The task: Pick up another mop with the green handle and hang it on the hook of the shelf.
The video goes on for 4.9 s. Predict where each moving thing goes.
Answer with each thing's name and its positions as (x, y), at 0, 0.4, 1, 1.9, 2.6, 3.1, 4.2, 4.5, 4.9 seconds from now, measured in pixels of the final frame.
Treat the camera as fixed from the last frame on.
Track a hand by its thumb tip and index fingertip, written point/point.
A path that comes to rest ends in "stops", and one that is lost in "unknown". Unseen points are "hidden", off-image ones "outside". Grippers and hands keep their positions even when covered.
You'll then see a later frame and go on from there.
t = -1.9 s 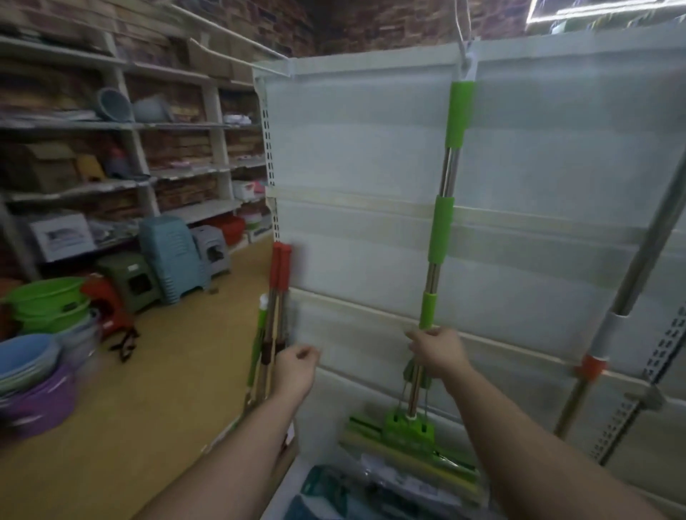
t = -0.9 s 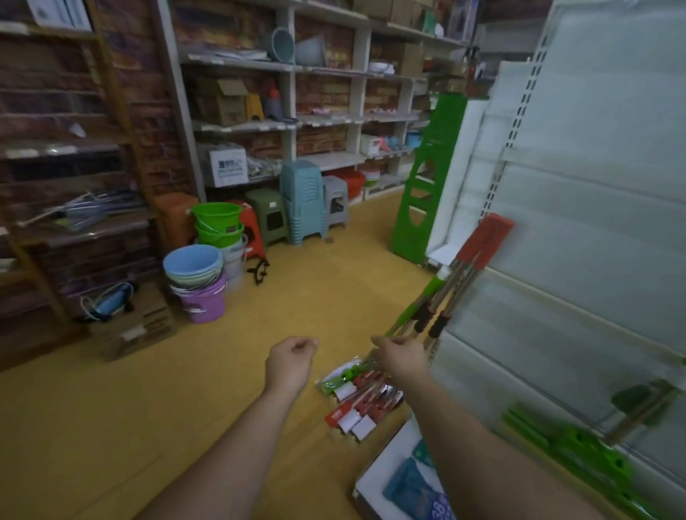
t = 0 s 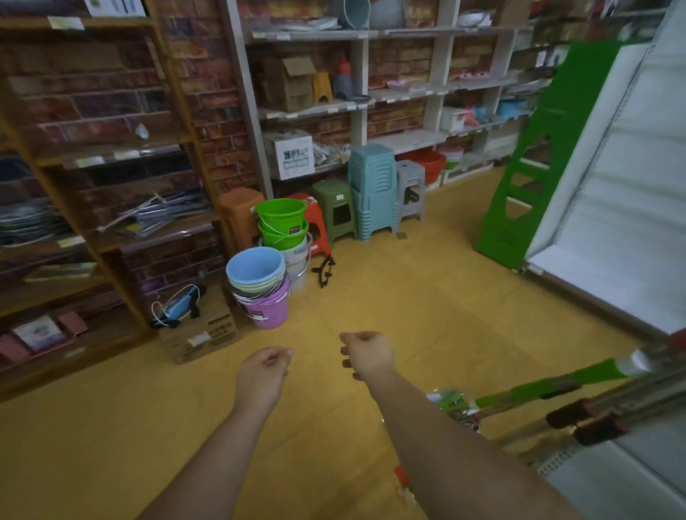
green-handled sponge mop: (531, 392) (531, 392) (531, 392) (531, 392) (531, 392) (528, 389) (491, 352) (490, 333) (472, 303)
left hand: (290, 349)/(291, 353) (334, 280)/(335, 284) (387, 231)/(386, 234) (515, 247)/(514, 252) (577, 314)/(576, 322) (583, 331)/(588, 341) (512, 312)/(518, 320) (511, 288)/(517, 298) (493, 250)/(486, 251)
right hand: (342, 333)/(343, 345) (370, 270)/(371, 278) (420, 224)/(420, 232) (562, 253)/(562, 263) (603, 353)/(601, 367) (618, 350)/(622, 385) (541, 285)/(546, 297) (541, 253)/(543, 259) (521, 197)/(525, 200)

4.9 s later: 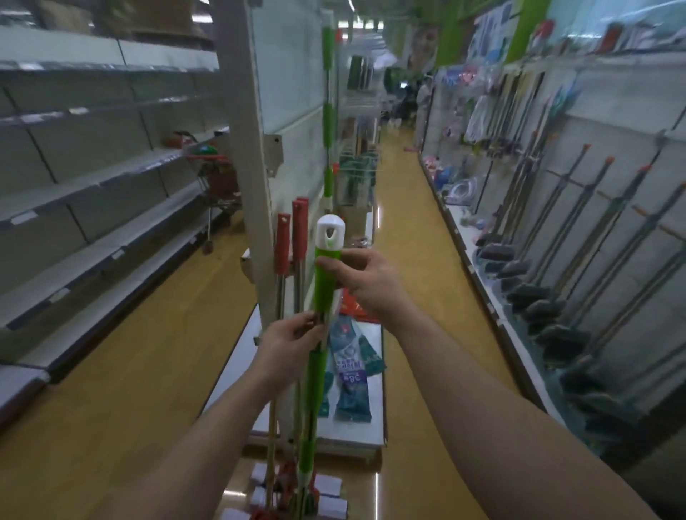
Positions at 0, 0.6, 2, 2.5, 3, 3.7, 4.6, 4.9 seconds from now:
green-handled sponge mop: (314, 388) (476, 357) (473, 216) (478, 197) (474, 180) (432, 168) (425, 144) (427, 138)
left hand: (321, 325)/(331, 327) (466, 282)/(480, 282) (479, 175)/(481, 180) (479, 156)/(475, 161) (464, 149)/(466, 149) (423, 139)/(426, 138) (416, 103)/(415, 110) (422, 91)/(421, 101)
right hand: (320, 264)/(320, 264) (482, 208)/(471, 219) (486, 133)/(481, 135) (484, 119)/(478, 120) (468, 114)/(464, 117) (425, 111)/(419, 114) (424, 73)/(418, 80) (428, 61)/(420, 70)

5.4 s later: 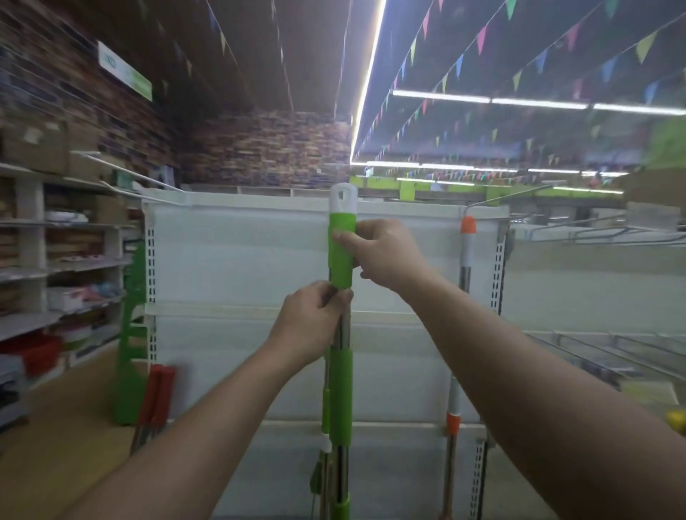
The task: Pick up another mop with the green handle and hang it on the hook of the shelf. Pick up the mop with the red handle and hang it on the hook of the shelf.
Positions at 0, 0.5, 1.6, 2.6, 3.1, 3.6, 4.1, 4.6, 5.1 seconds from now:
green-handled sponge mop: (341, 413) (334, 383) (329, 362) (329, 354) (329, 358) (254, 411) stops
left hand: (348, 285)/(343, 308) (339, 269)/(333, 294) (335, 273)/(332, 288) (336, 280)/(329, 291) (318, 344)/(321, 349) (242, 486)/(247, 488) outside outside outside
right hand: (334, 230)/(340, 246) (328, 224)/(336, 242) (329, 239)/(341, 244) (331, 245)/(335, 259) (326, 314)/(331, 321) (319, 460)/(316, 474) outside outside outside

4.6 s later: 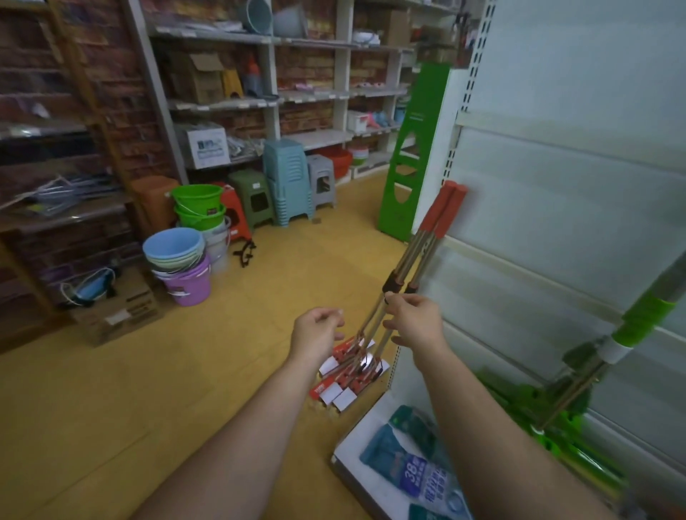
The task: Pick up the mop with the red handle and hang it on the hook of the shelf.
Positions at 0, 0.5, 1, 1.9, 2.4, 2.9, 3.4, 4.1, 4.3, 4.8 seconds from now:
red-handled mop with black grip: (390, 283) (390, 283) (390, 283) (389, 277) (391, 281) (380, 276) (363, 264) (347, 251) (346, 243) (349, 218)
left hand: (338, 309)/(341, 312) (277, 257)/(278, 260) (300, 227)/(301, 232) (379, 227)/(380, 233) (386, 228)/(386, 232) (377, 235)/(379, 239) (357, 231)/(362, 230) (346, 227)/(349, 227) (342, 221)/(346, 216) (341, 190)/(344, 185)
right hand: (390, 289)/(390, 297) (323, 237)/(328, 246) (339, 213)/(342, 221) (406, 222)/(410, 233) (415, 222)/(422, 238) (399, 208)/(400, 215) (368, 188)/(373, 194) (352, 163)/(359, 171) (351, 151)/(358, 157) (356, 104)/(362, 113)

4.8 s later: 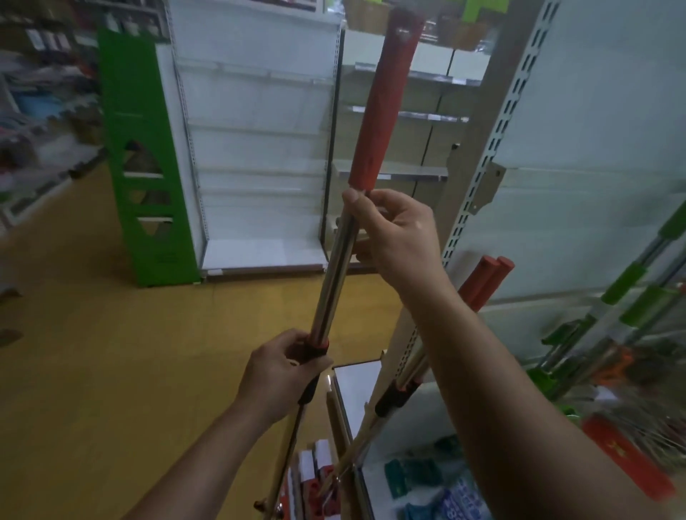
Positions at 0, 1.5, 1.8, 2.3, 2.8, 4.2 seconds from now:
red-handled mop with black grip: (312, 371) outside outside outside outside outside
left hand: (330, 356)/(324, 343) outside outside outside outside outside
right hand: (350, 194)/(347, 205) outside outside outside outside outside

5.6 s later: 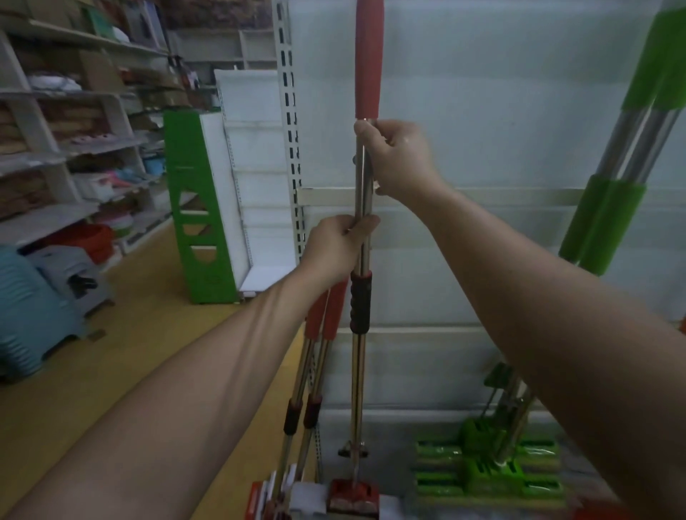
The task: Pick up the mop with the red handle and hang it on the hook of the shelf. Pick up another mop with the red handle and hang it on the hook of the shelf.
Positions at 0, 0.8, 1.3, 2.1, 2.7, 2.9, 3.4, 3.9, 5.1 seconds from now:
red-handled mop with black grip: (292, 418) (292, 418) (292, 418) (292, 418) (252, 402) (253, 401) (236, 399) (198, 404) (141, 517)
left hand: (376, 211)/(370, 238) (365, 241)/(367, 233) (312, 333)/(304, 325) (278, 345)/(274, 339) (297, 354)/(300, 346) (302, 359)/(306, 355) (279, 362)/(282, 362) (239, 364)/(244, 364) (202, 383)/(201, 374)
right hand: (359, 122)/(356, 151) (367, 184)/(367, 192) (375, 282)/(377, 282) (322, 319)/(342, 313) (308, 318)/(303, 321) (300, 315)/(300, 324) (261, 308)/(283, 314) (218, 308)/(237, 309) (160, 306)/(180, 299)

